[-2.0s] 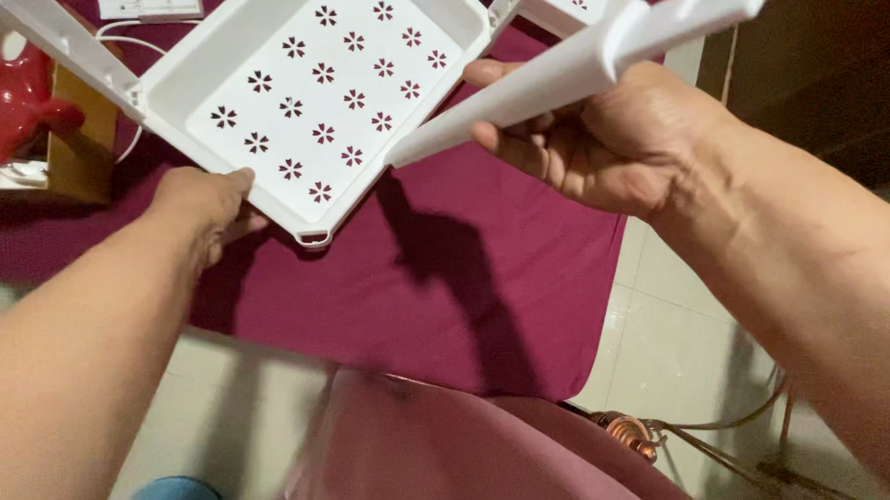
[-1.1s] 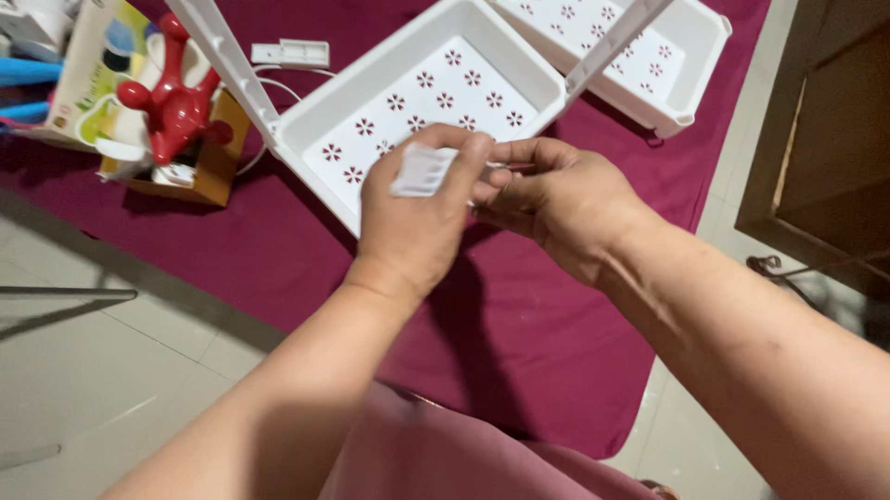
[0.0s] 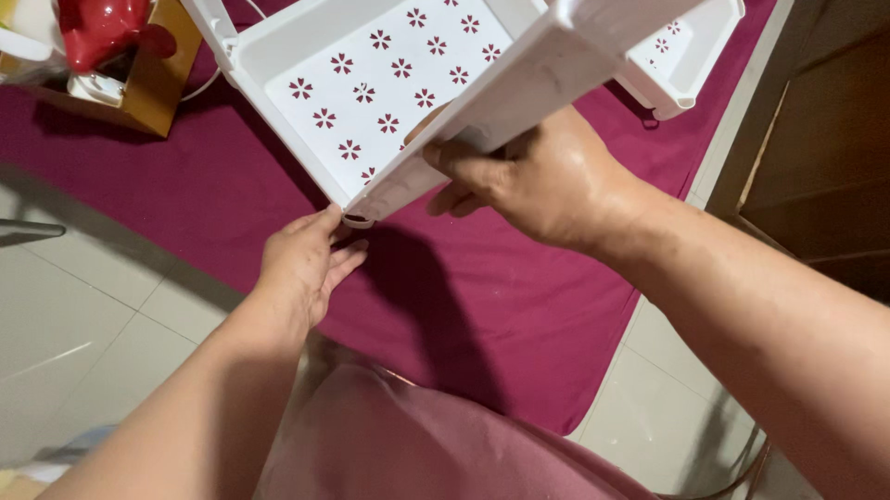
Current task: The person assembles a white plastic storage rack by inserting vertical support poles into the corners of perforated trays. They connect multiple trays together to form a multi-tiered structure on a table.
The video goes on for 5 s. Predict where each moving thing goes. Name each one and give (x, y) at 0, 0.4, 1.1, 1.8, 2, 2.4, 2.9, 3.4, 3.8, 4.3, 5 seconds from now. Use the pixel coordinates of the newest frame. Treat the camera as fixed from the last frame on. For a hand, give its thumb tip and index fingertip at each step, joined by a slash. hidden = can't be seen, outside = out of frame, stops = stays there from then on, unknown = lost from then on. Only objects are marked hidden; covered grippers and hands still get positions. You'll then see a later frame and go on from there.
white perforated tray: (382, 83) (389, 86) (375, 85) (372, 93) (375, 93) (375, 90) (444, 86) (402, 87) (422, 116) (432, 115) (440, 99)
white plastic support pole: (501, 97) (470, 103) (472, 99) (442, 96) (446, 102) (436, 98) (376, 112) (478, 132) (565, 205) (515, 208) (373, 156)
white plastic support pole: (616, 35) (616, 35) (616, 35) (616, 35) (616, 35) (616, 35) (616, 35) (576, 19) (578, 14) (589, 14) (677, 49)
left hand: (336, 208)/(340, 214) (356, 216)/(354, 218) (341, 230)/(354, 224) (347, 229)/(359, 222) (347, 230)/(358, 223) (348, 230)/(361, 221) (347, 229)/(364, 222) (378, 222)/(394, 233) (300, 163)/(239, 143) (286, 172)/(276, 188) (410, 232)/(376, 228)
right hand: (441, 153)/(430, 131) (416, 105)/(427, 112) (420, 181)/(398, 123) (402, 177)/(368, 126) (406, 177)/(373, 127) (396, 200)/(359, 154) (362, 216)/(337, 184) (390, 218)/(389, 195) (477, 264)/(460, 230) (475, 264)/(461, 222) (491, 193)/(474, 153)

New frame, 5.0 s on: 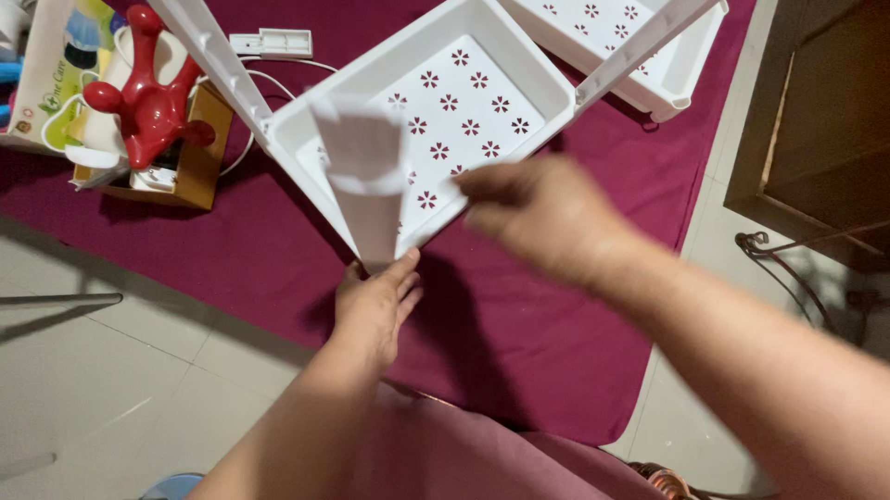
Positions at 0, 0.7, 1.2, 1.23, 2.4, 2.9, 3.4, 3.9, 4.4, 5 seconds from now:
white perforated tray: (424, 125) (415, 125) (404, 116) (403, 115) (418, 100) (418, 90) (384, 91) (411, 95) (404, 87) (396, 82)
white perforated tray: (619, 42) (619, 42) (619, 42) (619, 42) (619, 42) (619, 42) (619, 42) (689, 70) (747, 92) (739, 233)
white plastic support pole: (369, 187) (158, 191) (154, 162) (156, 161) (173, 52) (158, 50) (143, 91) (143, 73) (158, 59) (184, 34)
white plastic support pole: (642, 49) (721, 106) (680, 113) (678, 113) (633, 108) (628, 150) (602, 172) stops
left hand: (412, 255)/(382, 254) (324, 212)/(323, 220) (321, 185)/(298, 199) (324, 184)/(303, 197) (297, 138)/(311, 143) (449, 188)/(452, 204) (431, 186)/(438, 201) (441, 190)/(442, 202) (430, 187)/(432, 202) (522, 207)/(503, 230)
right hand: (474, 217)/(455, 179) (633, 122)/(654, 123) (595, 132)/(610, 145) (592, 136)/(608, 147) (549, 171)/(562, 169) (568, 205)/(544, 168) (681, 126)/(655, 142) (722, 106)/(683, 123) (802, 214)/(753, 216) (834, 382)/(781, 377)

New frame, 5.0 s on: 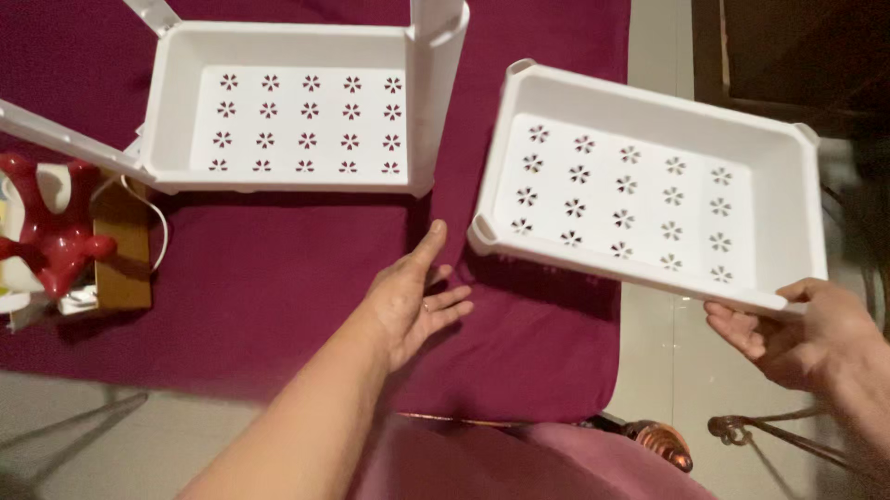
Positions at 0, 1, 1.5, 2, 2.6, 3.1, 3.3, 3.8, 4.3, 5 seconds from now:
white perforated tray: (292, 111) (292, 111) (292, 111) (276, 189) (265, 203) (159, 285) (24, 364) stops
white perforated tray: (647, 192) (407, 365) (308, 428) outside outside outside outside outside (365, 358) (315, 386)
white plastic support pole: (70, 143) (70, 143) (70, 143) (70, 143) (44, 187) (90, 197) (138, 231) (390, 423) outside outside
white plastic support pole: (437, 83) (437, 83) (450, 210) (428, 229) (418, 265) (381, 309) (213, 401) stops
left hand: (436, 232)/(437, 252) (292, 405)/(302, 394) (259, 409)/(268, 400) (239, 337)/(215, 305) (45, 192)/(20, 184) (73, 205)/(35, 218) (147, 256)/(93, 225) (265, 359)/(237, 304) (216, 408)/(250, 412) (216, 408)/(246, 404)
right hand: (791, 301)/(747, 309) (567, 420)/(551, 446) (386, 193)/(425, 185) (413, 198)/(444, 194) (459, 205)/(477, 210) (470, 242)/(496, 258) (407, 293)/(417, 309) (319, 425)/(305, 394) outside outside

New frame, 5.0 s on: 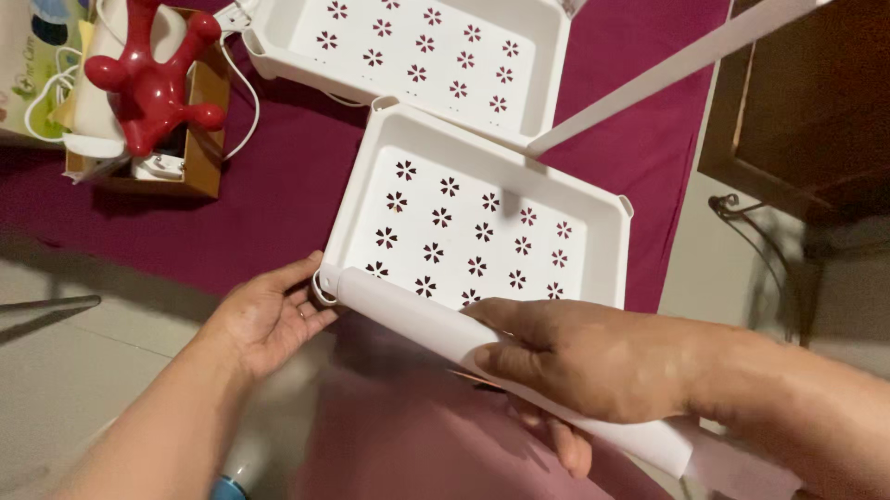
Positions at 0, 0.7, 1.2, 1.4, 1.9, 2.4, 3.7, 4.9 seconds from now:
white perforated tray: (476, 229) (438, 212) (426, 199) (430, 210) (483, 296) (469, 294) (447, 298) (447, 256)
white plastic support pole: (521, 368) (569, 346) (511, 335) (572, 313) (541, 178) (273, 94) (285, 100) (111, 270)
left hand: (312, 255)/(332, 263) (313, 235)/(331, 243) (297, 324)/(310, 268) (304, 248)/(324, 242) (298, 228)/(315, 232) (284, 257)/(294, 239) (324, 246)/(309, 224) (328, 276)/(281, 257)
right hand: (473, 354)/(470, 349) (481, 366)/(409, 329) (447, 326)/(398, 292) (442, 317)/(396, 286) (446, 173)/(356, 249) (253, 213)/(275, 163) (257, 200)/(275, 178) (541, 136)/(588, 119)

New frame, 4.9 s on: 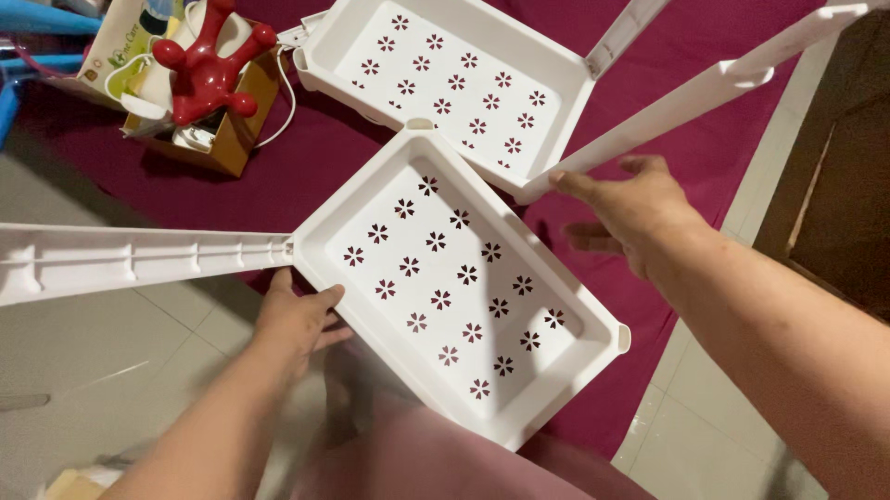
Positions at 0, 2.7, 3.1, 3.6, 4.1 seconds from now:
white perforated tray: (452, 285) (414, 232) (426, 252) (450, 256) (450, 256)
white plastic support pole: (139, 257) (305, 93) (327, 135) (295, 147) (295, 147)
left hand: (337, 289)/(297, 265) (346, 269)/(306, 229) (348, 368)/(341, 354) (320, 433)/(320, 401) (33, 471)/(51, 431)
right hand: (558, 178)/(609, 168) (652, 126)/(640, 143) (562, 261)/(557, 265) (479, 318)/(471, 315) (144, 371)/(140, 369)

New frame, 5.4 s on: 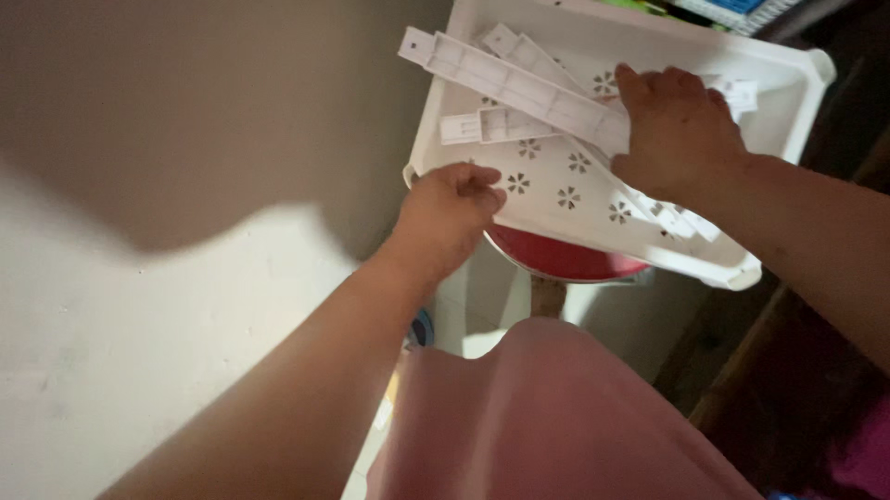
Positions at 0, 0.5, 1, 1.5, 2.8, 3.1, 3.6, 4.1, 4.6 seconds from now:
white plastic support pole: (535, 94) (603, 121) (612, 211) (645, 308) outside outside outside outside outside
white plastic support pole: (542, 122) (598, 94) (701, 80) (495, 445) outside outside stops
left hand: (498, 196)/(494, 182) (511, 194)/(510, 191) (659, 134)/(636, 170) (564, 360)/(566, 342) outside outside outside outside outside
right hand: (618, 167)/(626, 73) (641, 168)/(661, 115) (647, 198)/(554, 235) (523, 405)/(514, 404) outside outside outside outside outside

